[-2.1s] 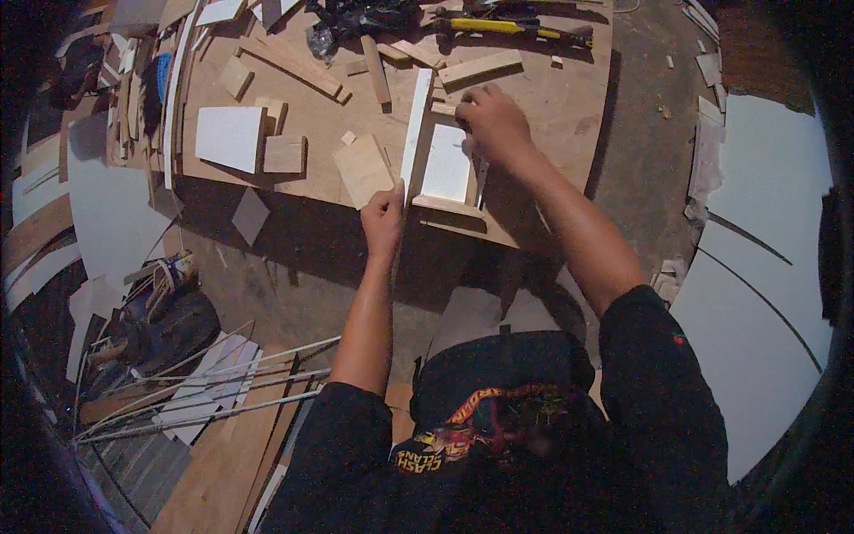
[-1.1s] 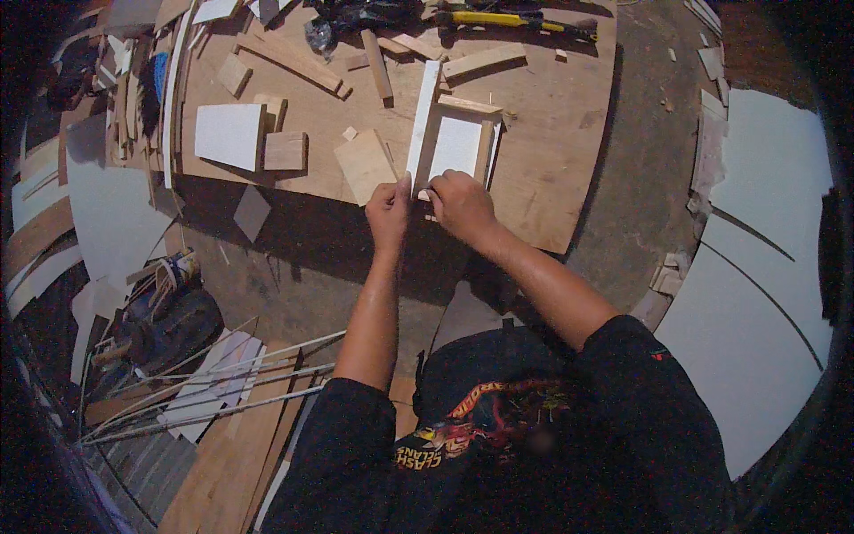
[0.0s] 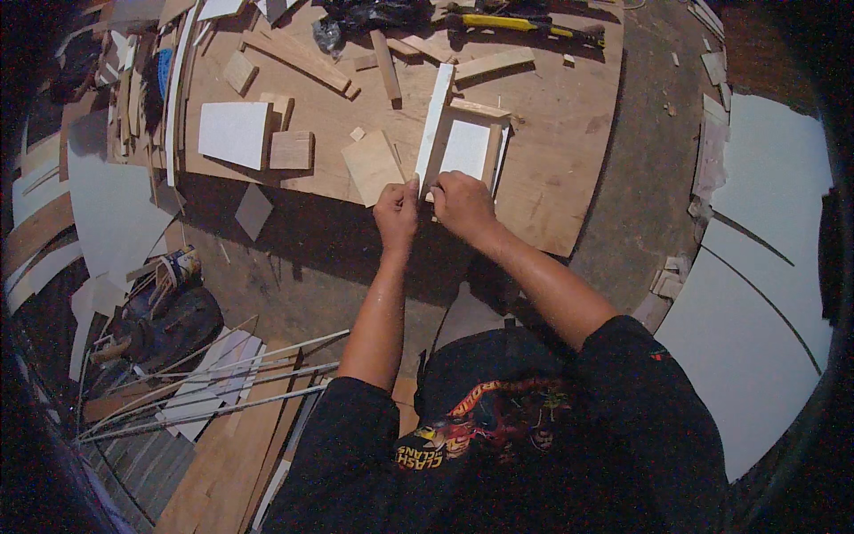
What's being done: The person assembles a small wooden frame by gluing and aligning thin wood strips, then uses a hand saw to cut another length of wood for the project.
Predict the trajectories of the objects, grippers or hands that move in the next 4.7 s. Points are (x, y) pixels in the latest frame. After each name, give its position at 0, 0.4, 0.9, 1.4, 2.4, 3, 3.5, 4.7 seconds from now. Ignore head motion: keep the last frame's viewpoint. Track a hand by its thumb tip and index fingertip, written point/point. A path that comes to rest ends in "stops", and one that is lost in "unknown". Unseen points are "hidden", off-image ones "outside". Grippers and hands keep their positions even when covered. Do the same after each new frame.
long thin wood strip: (418, 182) (418, 182) (417, 181) (418, 179) (418, 180) (418, 179) (419, 182) (408, 210)
small metal nail: hidden hidden (436, 185) (521, 156) hidden hidden (437, 175) (459, 177)

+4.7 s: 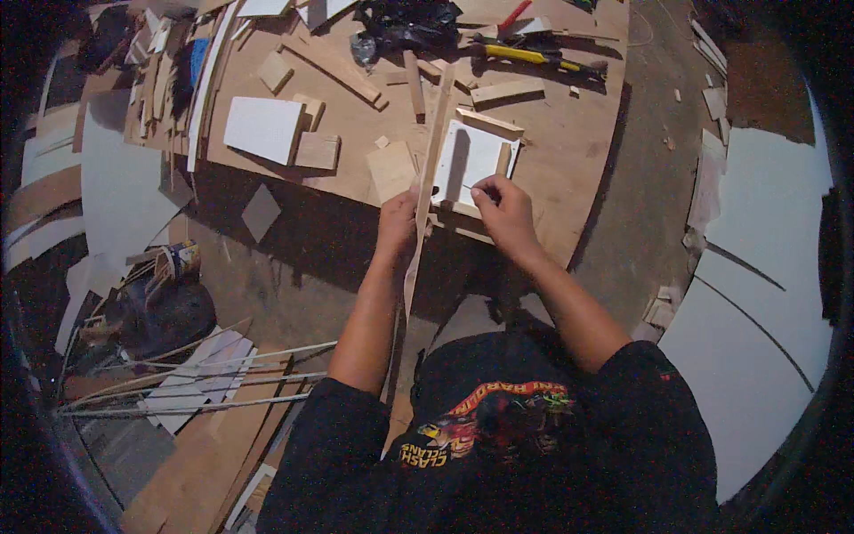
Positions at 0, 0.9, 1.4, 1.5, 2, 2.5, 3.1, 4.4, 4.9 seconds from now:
long thin wood strip: (423, 214) (475, 173) (571, 110) (586, 98) (651, 41) outside (588, 2) outside outside
left hand: (418, 184)/(432, 201) (466, 160)/(483, 176) (564, 101)/(576, 117) (577, 90)/(590, 107) (656, 32)/(646, 49) outside outside outside outside
right hand: (476, 193)/(479, 190) (523, 113)/(520, 104) (569, 32)/(563, 39) (583, 26)/(578, 36) (652, 4)/(645, 8) outside (581, 22)/(569, 18) outside outside

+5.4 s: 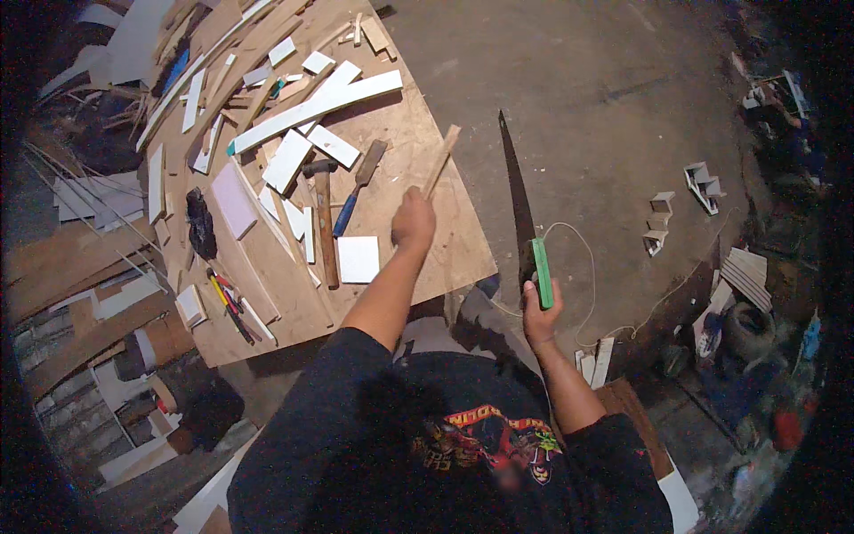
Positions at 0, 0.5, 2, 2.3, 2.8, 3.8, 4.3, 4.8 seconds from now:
long thin wood strip: (411, 227) (367, 238) (379, 282) (380, 261) (389, 255) stops
hand saw with green handle: (524, 220) (532, 221) (517, 227) (516, 232) (523, 243) (510, 254) (506, 260) (499, 244)
left hand: (430, 196)/(414, 196) (429, 200)/(417, 189) (445, 249)/(441, 237) (437, 233)/(432, 220) (451, 223)/(448, 211) (452, 186)/(425, 170) stops
right hand: (527, 283)/(532, 282) (537, 282)/(543, 284) (534, 280)/(538, 285) (531, 287)/(539, 290) (533, 302)/(541, 307) (538, 316)/(549, 315) (532, 327)/(543, 326) (530, 310)/(541, 311)

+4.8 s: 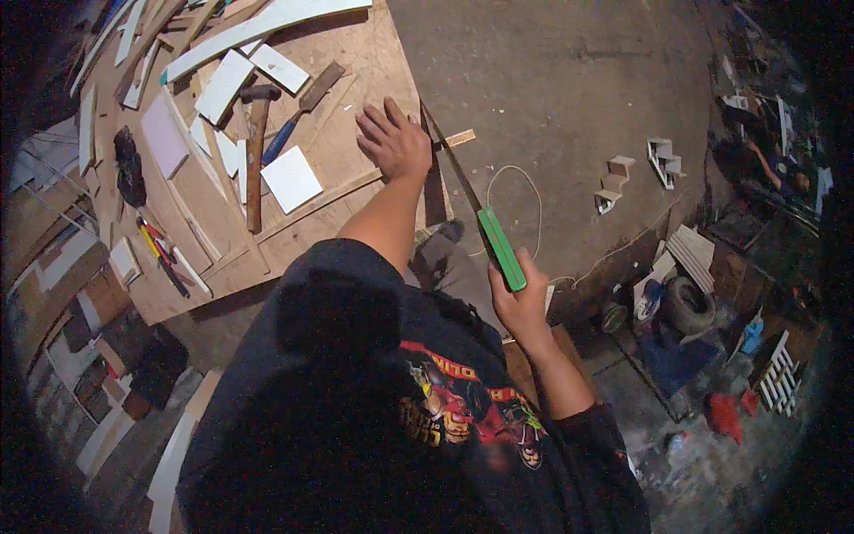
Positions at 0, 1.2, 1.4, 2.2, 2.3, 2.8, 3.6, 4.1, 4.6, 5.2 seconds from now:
hand saw with green handle: (474, 200) (467, 191) (463, 182) (464, 181) (454, 158) (467, 186) (453, 160) (462, 171) (460, 173) (466, 189)
right hand: (493, 270)/(505, 273) (482, 250)/(489, 245) (477, 251)/(487, 237) (474, 239)/(483, 229) (469, 218)/(475, 208) (481, 237)/(487, 230) (468, 227)/(475, 211) (476, 223)/(483, 215) (476, 234)/(482, 227) (480, 249)/(483, 239)

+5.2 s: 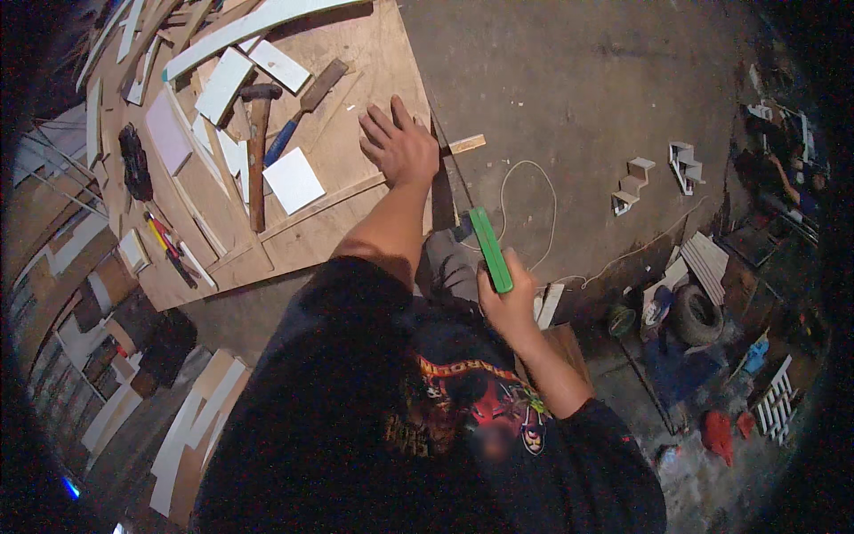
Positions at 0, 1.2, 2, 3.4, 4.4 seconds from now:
long thin wood strip: (348, 192) (339, 204) (378, 277) (355, 369) (304, 412)
hand saw with green handle: (471, 200) (516, 186) (574, 174) (444, 304) (391, 330)
left hand: (417, 126)/(392, 100) (434, 163)/(429, 151) (479, 230)/(456, 223) (200, 401)/(215, 365) (144, 402)/(177, 406)
right hand: (481, 264)/(486, 253) (502, 242)/(508, 234) (564, 210)/(548, 218) (458, 347)/(475, 330) (424, 376)/(458, 379)

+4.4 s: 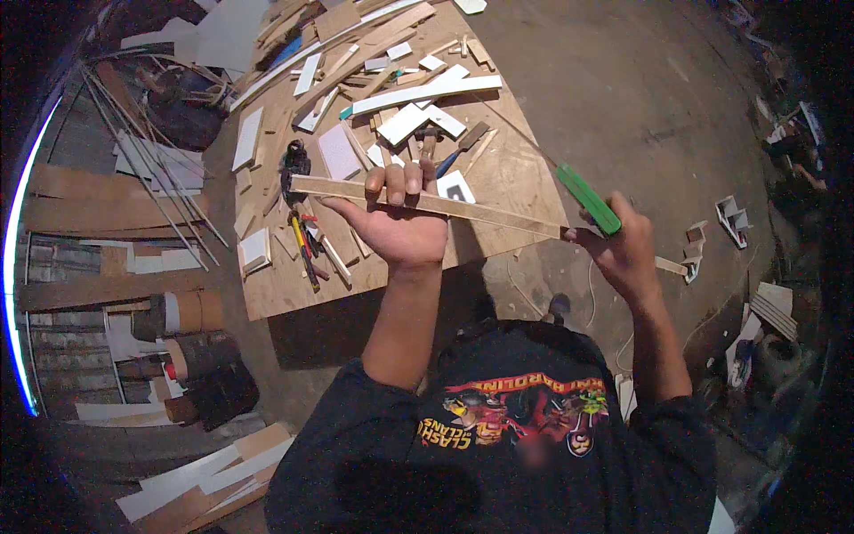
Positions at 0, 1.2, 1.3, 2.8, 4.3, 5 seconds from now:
long thin wood strip: (500, 219) (565, 187) (583, 182) (593, 168) stops
hand saw with green handle: (558, 171) (578, 160) (588, 150) (583, 149) (584, 198) (581, 202)
left hand: (318, 204)/(377, 193) (436, 159)/(429, 156) (464, 167)/(454, 167) (522, 167)/(500, 151) stops
right hand: (579, 233)/(602, 218) (615, 205)/(620, 193) (622, 192)/(624, 183) (611, 167)/(607, 159) (603, 246)/(608, 247) (598, 253)/(605, 247)

